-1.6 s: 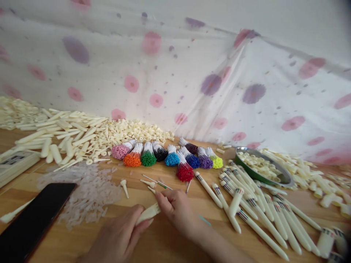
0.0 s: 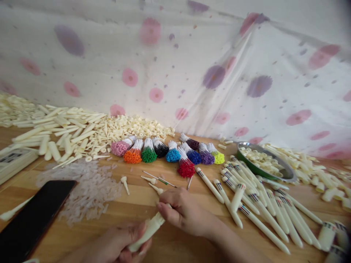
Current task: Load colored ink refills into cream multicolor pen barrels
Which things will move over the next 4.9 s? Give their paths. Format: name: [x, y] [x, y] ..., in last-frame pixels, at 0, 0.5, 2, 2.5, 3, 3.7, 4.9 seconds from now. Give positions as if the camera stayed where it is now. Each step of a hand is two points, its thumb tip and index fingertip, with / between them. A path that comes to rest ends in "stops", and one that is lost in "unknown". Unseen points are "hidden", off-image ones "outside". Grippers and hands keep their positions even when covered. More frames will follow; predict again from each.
cream pen barrel: [143, 237] [144, 241] [144, 232] [147, 222] [149, 213] [144, 219] [148, 205]
slotted cream pen top: [159, 219] [160, 222] [159, 212] [157, 216] hidden hidden hidden
left hand: [148, 220]/[140, 245] [146, 223]/[139, 254] [148, 219]/[144, 244] unknown
right hand: [157, 206]/[172, 216] [158, 209]/[171, 218] [154, 204]/[167, 212] [153, 207]/[162, 213] [158, 194]/[164, 211] [157, 198]/[158, 201] [158, 188]/[160, 205]

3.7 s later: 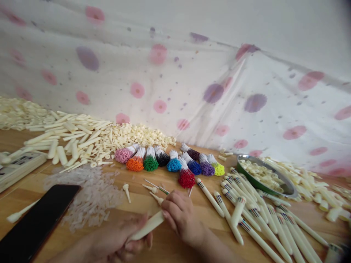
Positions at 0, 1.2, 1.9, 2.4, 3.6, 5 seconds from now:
cream pen barrel: [146, 228] [149, 215] [149, 222] [145, 236] [122, 235] [79, 193]
left hand: [153, 212]/[148, 241] [148, 209]/[141, 229] [147, 221]/[144, 229] [152, 223]/[146, 245] [137, 211]/[134, 233] [98, 176]/[88, 183]
right hand: [159, 207]/[159, 211] [160, 197]/[161, 215] [156, 196]/[161, 214] [149, 212]/[154, 228] [128, 198]/[141, 215] [104, 165]/[98, 163]

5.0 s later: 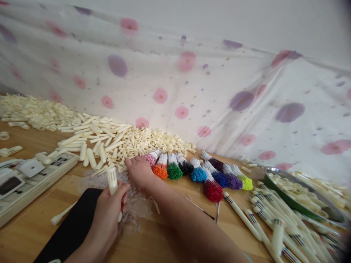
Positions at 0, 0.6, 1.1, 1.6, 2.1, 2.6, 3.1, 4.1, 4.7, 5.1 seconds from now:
cream pen barrel: [116, 200] [125, 205] [127, 204] [144, 224] [141, 221] [145, 224] stops
slotted cream pen top: [112, 176] [124, 177] [125, 178] [144, 191] [140, 188] [142, 191] [142, 192] [143, 191] [141, 191] [152, 193]
cream pen plunger: hidden [139, 188] [143, 190] [165, 209] [161, 207] [166, 209] [165, 209] [165, 209] [163, 208] [168, 209]
left hand: [132, 183]/[122, 189] [144, 184]/[138, 189] [147, 185]/[142, 185] [167, 207]/[160, 204] [166, 204]/[157, 203] [168, 209]/[156, 210] [170, 210]/[157, 209] [169, 209]/[156, 208] [168, 210]/[156, 208] [171, 207]/[165, 216]
right hand: [130, 170]/[125, 167] [149, 185]/[149, 179] [144, 183]/[141, 184] [177, 203]/[177, 205] [176, 202]/[173, 206] [173, 201]/[176, 210] [173, 202]/[175, 217] [173, 199]/[173, 219] [172, 203]/[169, 216] [176, 206]/[174, 216]

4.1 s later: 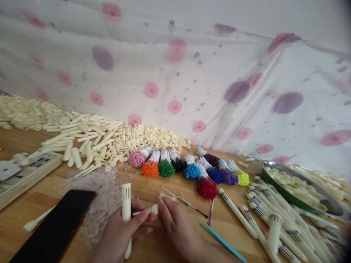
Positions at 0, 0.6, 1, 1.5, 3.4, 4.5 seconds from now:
cream pen barrel: [127, 228] [126, 227] [127, 228] [133, 222] hidden [132, 226]
slotted cream pen top: [127, 192] [126, 192] [136, 194] [141, 204] hidden [140, 193]
cream pen plunger: [151, 210] [150, 209] [155, 211] [155, 215] [171, 231] [171, 231]
left hand: [155, 211]/[141, 209] [154, 211]/[142, 209] [155, 208]/[150, 218] [150, 218]/[144, 233] [109, 160]/[113, 163] [155, 210]/[148, 215]
right hand: [160, 199]/[160, 220] [158, 204]/[157, 217] [162, 207]/[161, 217] [159, 205]/[162, 220] [182, 187]/[181, 189] [164, 202]/[167, 204]

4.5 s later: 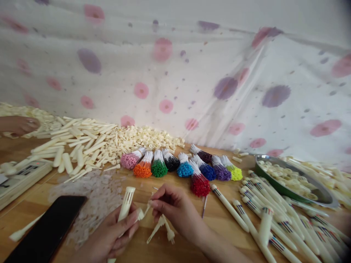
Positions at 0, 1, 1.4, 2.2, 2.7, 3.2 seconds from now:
left hand: [142, 211]/[138, 216] [144, 210]/[139, 222] [145, 208]/[136, 223] [142, 206]/[139, 231] stops
right hand: [149, 202]/[155, 204] [146, 210]/[150, 219] [143, 214]/[149, 220] [145, 215]/[148, 222] [146, 212]/[148, 216] [145, 213]/[149, 220]

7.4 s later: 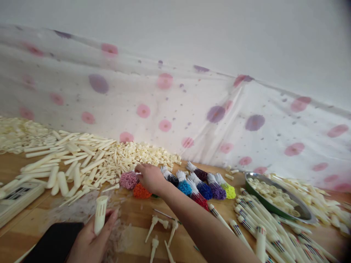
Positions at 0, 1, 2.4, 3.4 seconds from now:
cream pen barrel: [99, 225] [96, 223] [144, 244] [145, 247]
slotted cream pen top: [101, 205] [96, 197] [155, 232] [157, 235]
bundle of pink refills: [130, 180] [121, 196] [134, 188] [134, 188]
single pink ink refill: hidden hidden [180, 212] [173, 220]
left hand: [120, 212]/[115, 213] [116, 205]/[111, 203] [153, 248]/[153, 250] [151, 247]/[154, 246]
right hand: [138, 174]/[136, 173] [124, 191]/[122, 191] [194, 207]/[197, 209] [179, 217]/[183, 217]

